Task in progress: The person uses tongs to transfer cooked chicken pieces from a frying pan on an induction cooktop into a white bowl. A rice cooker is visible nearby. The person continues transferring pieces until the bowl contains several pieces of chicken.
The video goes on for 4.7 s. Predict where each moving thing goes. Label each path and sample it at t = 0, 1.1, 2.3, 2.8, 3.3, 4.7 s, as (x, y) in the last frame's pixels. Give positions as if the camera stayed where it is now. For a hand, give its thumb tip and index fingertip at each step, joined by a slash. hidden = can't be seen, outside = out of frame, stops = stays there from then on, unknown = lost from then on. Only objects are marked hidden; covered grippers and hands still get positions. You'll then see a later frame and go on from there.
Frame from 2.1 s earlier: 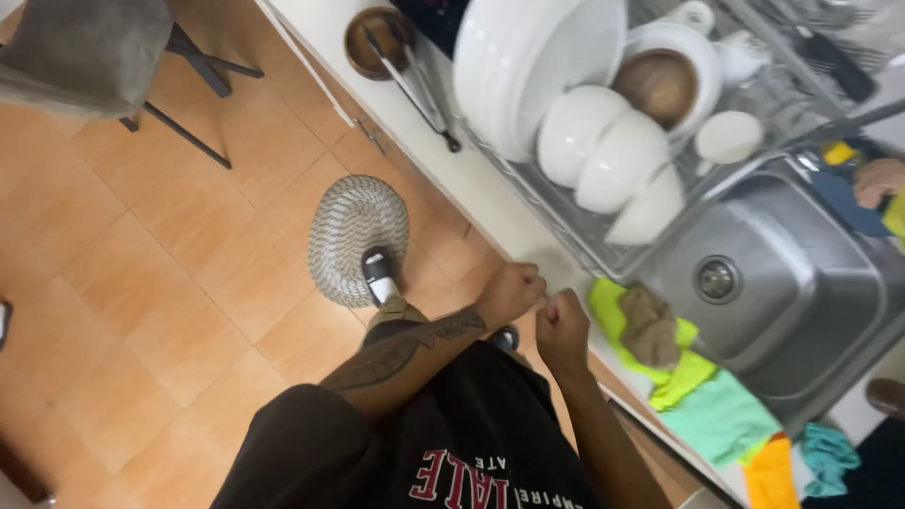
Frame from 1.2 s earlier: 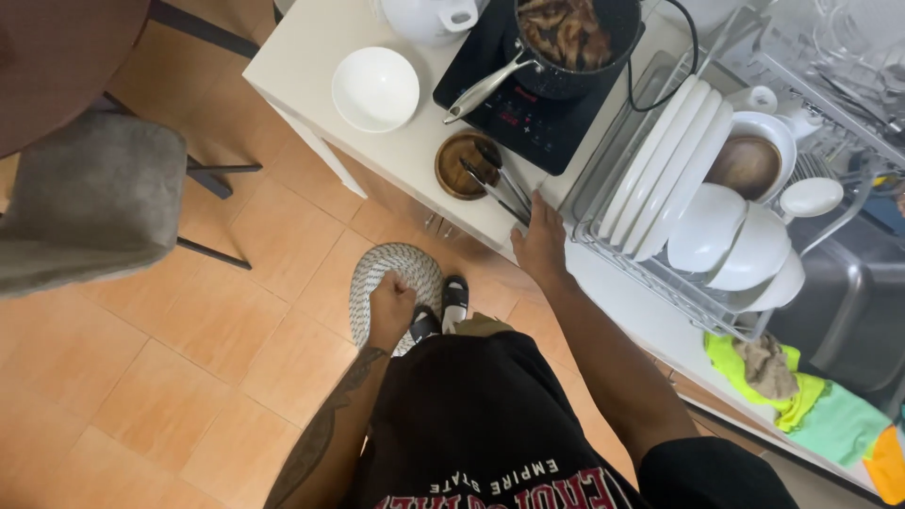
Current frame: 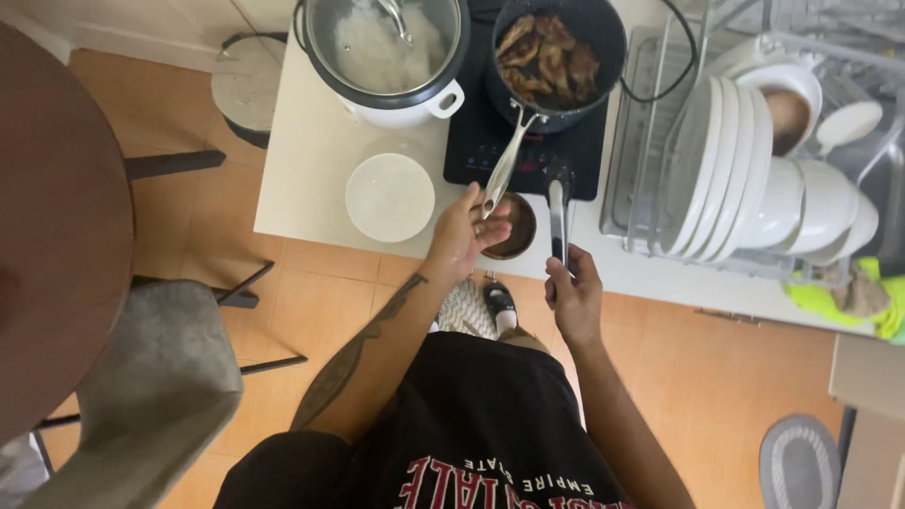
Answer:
metal tongs with black tips: (559, 219) (605, 237) (594, 51) (557, 30) (543, 20) (528, 18)
dark speckled pan with steel handle: (557, 57) (560, 58) (541, 37) stops
left hand: (469, 186)/(494, 198) (476, 152)/(480, 159) (452, 202)/(443, 192) (447, 229)/(449, 221) (446, 231)/(451, 225) (420, 249)/(425, 241)
right hand: (549, 263)/(555, 252) (595, 271)/(595, 250) (598, 111)/(625, 70) (565, 59)/(567, 31) (551, 55)/(566, 22) (558, 42)/(574, 26)

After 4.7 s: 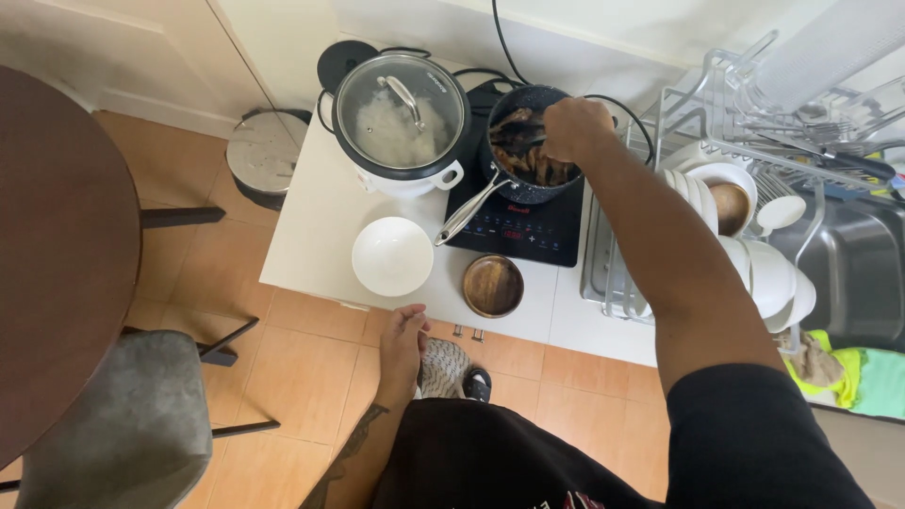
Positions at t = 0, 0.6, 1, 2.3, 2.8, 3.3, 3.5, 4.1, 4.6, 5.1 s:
metal tongs with black tips: (529, 133) (565, 130) (581, 140) (631, 168) (611, 143) (616, 143) (614, 142) (423, 272) (417, 278) (435, 278)
charred chicken drumstick: hidden (554, 126) (554, 128) (566, 115) (554, 102) (560, 101) (561, 109) (385, 265) (392, 276) (410, 281)
left hand: (421, 317)/(425, 310) (430, 307)/(436, 300) (439, 287)/(444, 280) (427, 292)/(429, 284) (426, 295)/(429, 286) (426, 295)/(430, 286) (425, 295)/(427, 287) (379, 298)/(368, 294) (379, 298)/(372, 293) (382, 298)/(372, 281)
right hand: (552, 152)/(565, 141) (599, 141)/(611, 138) (605, 154)/(613, 154) (649, 167)/(639, 181) (627, 177)/(635, 152) (628, 177)/(638, 150) (631, 173)/(641, 151) (461, 297)/(453, 265) (452, 305)/(439, 272) (470, 312)/(463, 273)

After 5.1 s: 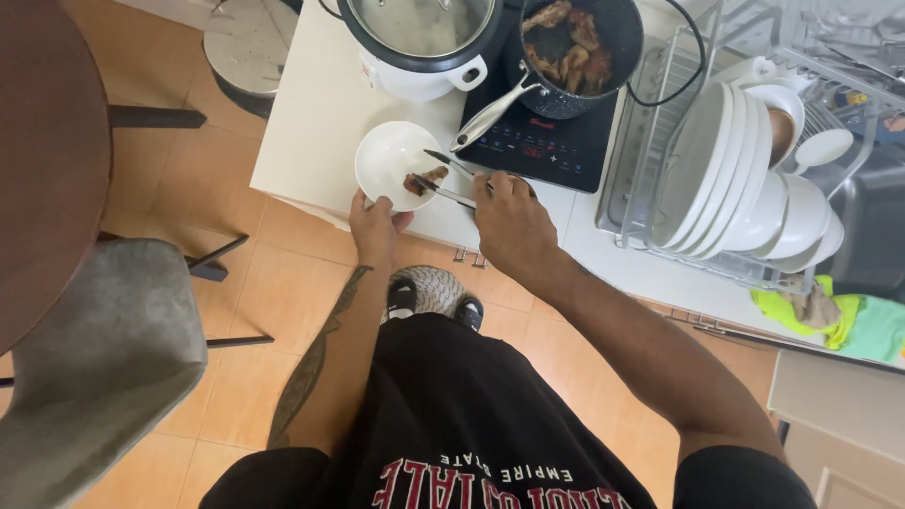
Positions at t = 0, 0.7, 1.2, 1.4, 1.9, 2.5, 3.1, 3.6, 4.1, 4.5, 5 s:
metal tongs with black tips: (452, 180) (525, 154) (654, 74) (691, 63) outside (580, 19) (565, 29) (618, 33) (565, 29) (616, 65) (597, 36)
white bowl: (400, 165) (464, 148) (549, 70) (539, 70) (481, 71) (490, 93) (485, 83) (493, 95) (496, 101) (486, 105) (508, 113)
charred chicken drumstick: (424, 181) (476, 180) (551, 109) (539, 110) (484, 113) (492, 136) (485, 129) (491, 138) (493, 142) (485, 146) (503, 154)
left hand: (387, 202)/(376, 184) (423, 194)/(398, 164) (502, 111)/(480, 91) (488, 108)/(470, 88) (427, 114)/(416, 97) (438, 122)/(428, 104) (432, 116)/(422, 98) (436, 125)/(426, 106) (443, 128)/(432, 109) (432, 138)/(423, 121) (453, 139)/(442, 119)
right hand: (490, 220)/(484, 176) (536, 219)/(544, 192) (647, 136)/(634, 135) (676, 121)/(670, 119) (602, 42)/(613, 8) (594, 52)/(608, 34) (573, 47)/(577, 59) (634, 63)/(652, 67) (571, 48)/(579, 60) (623, 59)/(616, 90) (611, 67)/(620, 70)

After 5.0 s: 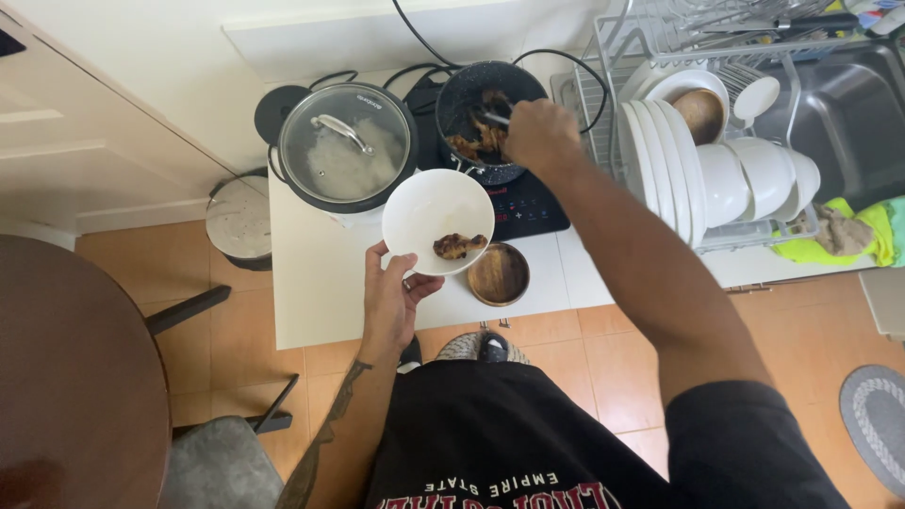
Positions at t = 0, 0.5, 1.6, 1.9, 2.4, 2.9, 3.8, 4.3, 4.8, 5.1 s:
metal tongs with black tips: (496, 122) (494, 129) (530, 81) (519, 132) (514, 147) (519, 226) (568, 121) (514, 112) (502, 103) (511, 98)
white bowl: (438, 222) (427, 223) (455, 147) (455, 147) (436, 161) (415, 189) (437, 195) (434, 195) (426, 196) (425, 200)
charred chicken drumstick: (457, 246) (446, 247) (472, 173) (470, 172) (456, 187) (440, 216) (457, 221) (451, 219) (447, 220) (443, 224)
golden chicken drumstick: hidden (472, 120) (500, 42) (451, 98) (438, 170) (420, 198) (440, 202) (435, 202) (429, 202) (427, 205)
browned chicken piece: (466, 106) (466, 106) (466, 106) (466, 106) (466, 106) (466, 106) (466, 106) (466, 106) (489, 94) (480, 88)
left hand: (409, 255)/(399, 240) (400, 259)/(390, 243) (429, 176)/(412, 166) (432, 181)/(412, 168) (409, 201)/(395, 185) (393, 232)/(375, 214) (408, 231)/(394, 213) (404, 232)/(391, 214) (401, 235)/(387, 217) (397, 238)/(384, 219)
right hand: (518, 138)/(528, 135) (513, 151)/(522, 136) (559, 117)/(565, 111) (553, 161)/(561, 132) (546, 193)/(552, 156) (509, 259)/(503, 245) (563, 162)/(560, 172) (530, 133)/(540, 120) (521, 121)/(525, 115) (523, 119)/(540, 112)

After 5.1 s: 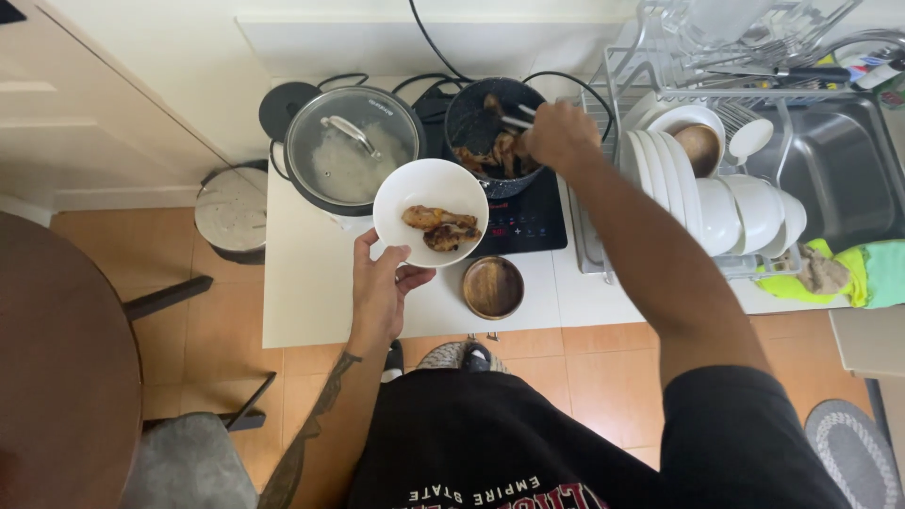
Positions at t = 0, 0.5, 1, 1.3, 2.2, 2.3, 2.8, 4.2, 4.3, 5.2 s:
metal tongs with black tips: (519, 117) (528, 126) (525, 107) (516, 134) (522, 156) (540, 156) (536, 121) (517, 154) (525, 141) (526, 136)
browned chicken piece: (495, 109) (485, 110) (479, 121) stops
browned chicken piece: hidden (522, 152) (522, 152) (522, 152) (522, 152) (522, 152) (522, 152) (522, 152) (522, 152) (496, 140)
right hand: (530, 139)/(546, 133) (530, 129)/(540, 147) (535, 121)/(560, 125) (528, 151)/(546, 144) (539, 156)/(555, 166) (540, 143)/(545, 165) (560, 134)/(589, 161) (537, 164)/(550, 157) (543, 150)/(563, 145) (533, 157)/(536, 155)

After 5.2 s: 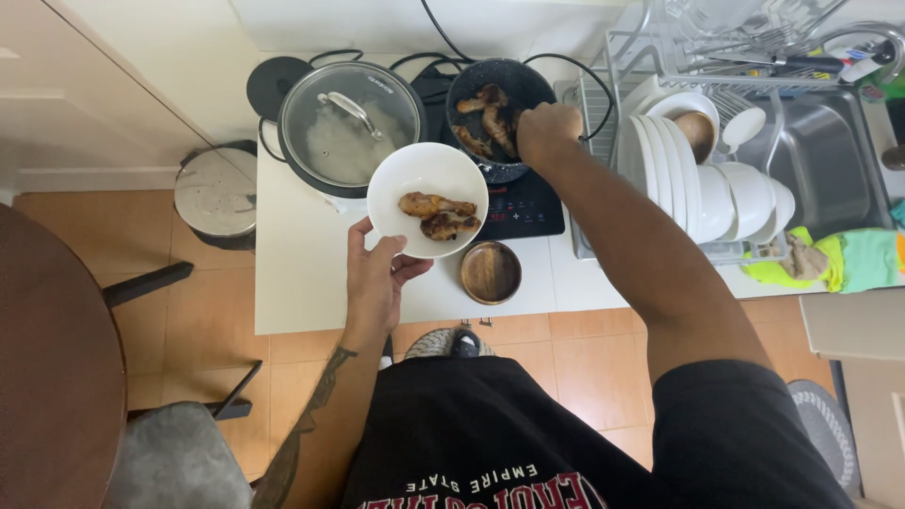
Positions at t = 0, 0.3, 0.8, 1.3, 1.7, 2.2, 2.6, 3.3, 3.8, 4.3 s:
metal tongs with black tips: (528, 117) (528, 116) (507, 117) (501, 113) (490, 121) (525, 105) (546, 98) (541, 114) (537, 126) hidden
white bowl: (427, 199) (431, 201) (436, 201) (451, 210) (459, 215) (459, 216) (459, 218) (455, 215) (448, 219) (448, 219)
charred chicken drumstick: (447, 226) (450, 227) (454, 227) (466, 238) (473, 243) (472, 243) stops
golden chicken drumstick: (430, 205) (434, 205) (438, 205) (453, 215) (460, 220) (459, 220) (460, 222) (456, 220) stops
browned chicken piece: (500, 119) (492, 115) (496, 120) (490, 117) (487, 118) (502, 113) (524, 109) (517, 147) (518, 142) (519, 119)
left hand: (399, 238)/(385, 218) (401, 238)/(388, 216) (405, 237)/(391, 215) (418, 242)/(405, 220) (425, 247)/(413, 224) (425, 247)/(412, 225) (426, 247)/(413, 225) (421, 246)/(410, 223) (415, 250)/(404, 228) (416, 251)/(403, 231)
right hand: (534, 139)/(536, 137) (546, 125)/(566, 122) (536, 137)/(540, 117) (527, 129)/(531, 115) (517, 137)/(524, 120) (555, 124)/(562, 113) (566, 121)/(578, 107) (562, 112)/(577, 95) (564, 125)/(571, 112) (550, 108)/(556, 94)

